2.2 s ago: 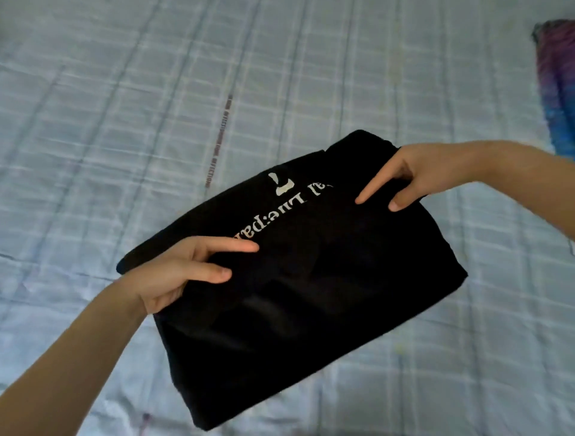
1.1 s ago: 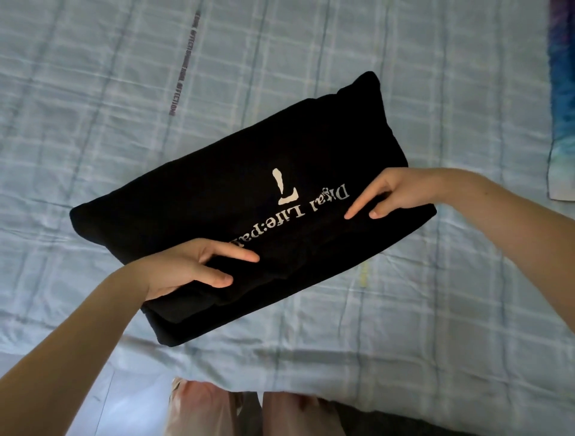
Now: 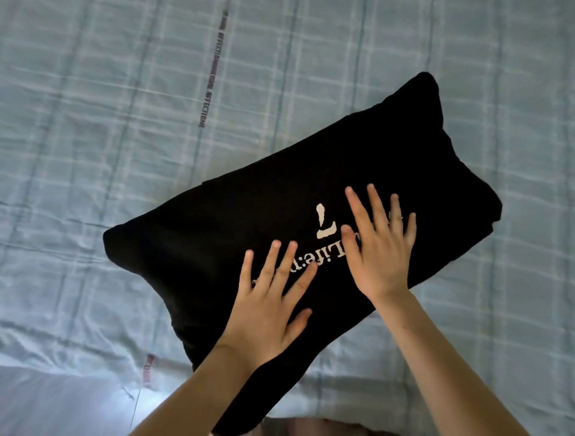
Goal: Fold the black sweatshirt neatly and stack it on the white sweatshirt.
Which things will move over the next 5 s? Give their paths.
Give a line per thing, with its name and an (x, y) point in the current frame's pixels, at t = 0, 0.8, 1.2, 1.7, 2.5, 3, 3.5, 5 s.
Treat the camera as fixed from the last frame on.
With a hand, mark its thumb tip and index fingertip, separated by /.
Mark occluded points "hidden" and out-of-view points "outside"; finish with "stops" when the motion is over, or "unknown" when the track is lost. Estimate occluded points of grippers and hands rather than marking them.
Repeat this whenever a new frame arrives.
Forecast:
black sweatshirt: (301, 236) (307, 231) (301, 242) (248, 297) (202, 335) (199, 335) (189, 350) (343, 226)
left hand: (307, 308)/(308, 263) (213, 233)/(220, 196) (208, 238)/(214, 197) (121, 311)/(160, 246) (59, 353)/(94, 296) (20, 404)/(100, 302) (61, 365)/(78, 316) (334, 144)/(334, 80)
right hand: (346, 225)/(353, 192) (250, 298)/(281, 270) (247, 325)/(286, 308) (207, 416)/(248, 395) outside/(230, 427) outside/(231, 415) outside (453, 245)/(481, 234)

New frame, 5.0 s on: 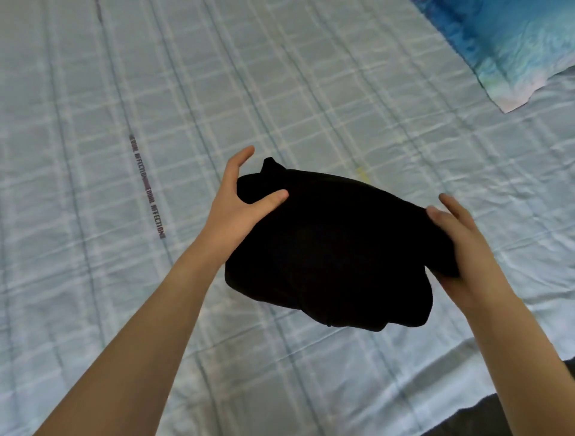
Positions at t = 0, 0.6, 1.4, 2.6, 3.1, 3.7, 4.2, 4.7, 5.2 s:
black sweatshirt: (334, 247) (347, 212) (344, 244) (330, 239) (338, 240) (401, 386) hidden hidden hidden
left hand: (288, 190)/(258, 145) (226, 156)/(234, 137) (291, 239)/(267, 205) (327, 217)/(305, 180) (292, 230)/(268, 194) (290, 377)/(230, 293) unknown
right hand: (422, 211)/(434, 190) (484, 196)/(478, 174) (384, 271)/(392, 236) (362, 206)/(365, 179) (384, 259)/(407, 220) (511, 375)/(530, 268) unknown

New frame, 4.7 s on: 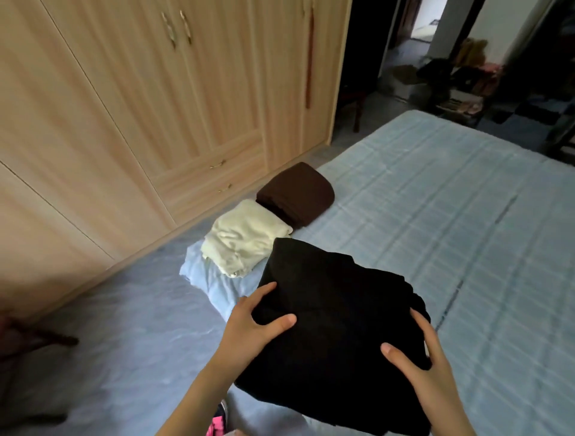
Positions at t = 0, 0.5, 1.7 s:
black sweatshirt: (334, 337) (229, 261) (328, 245)
left hand: (295, 320)/(278, 281) (207, 242)/(207, 219) (308, 237)/(310, 223)
right hand: (382, 344)/(406, 305) (260, 274)/(287, 251) (336, 264)/(357, 256)

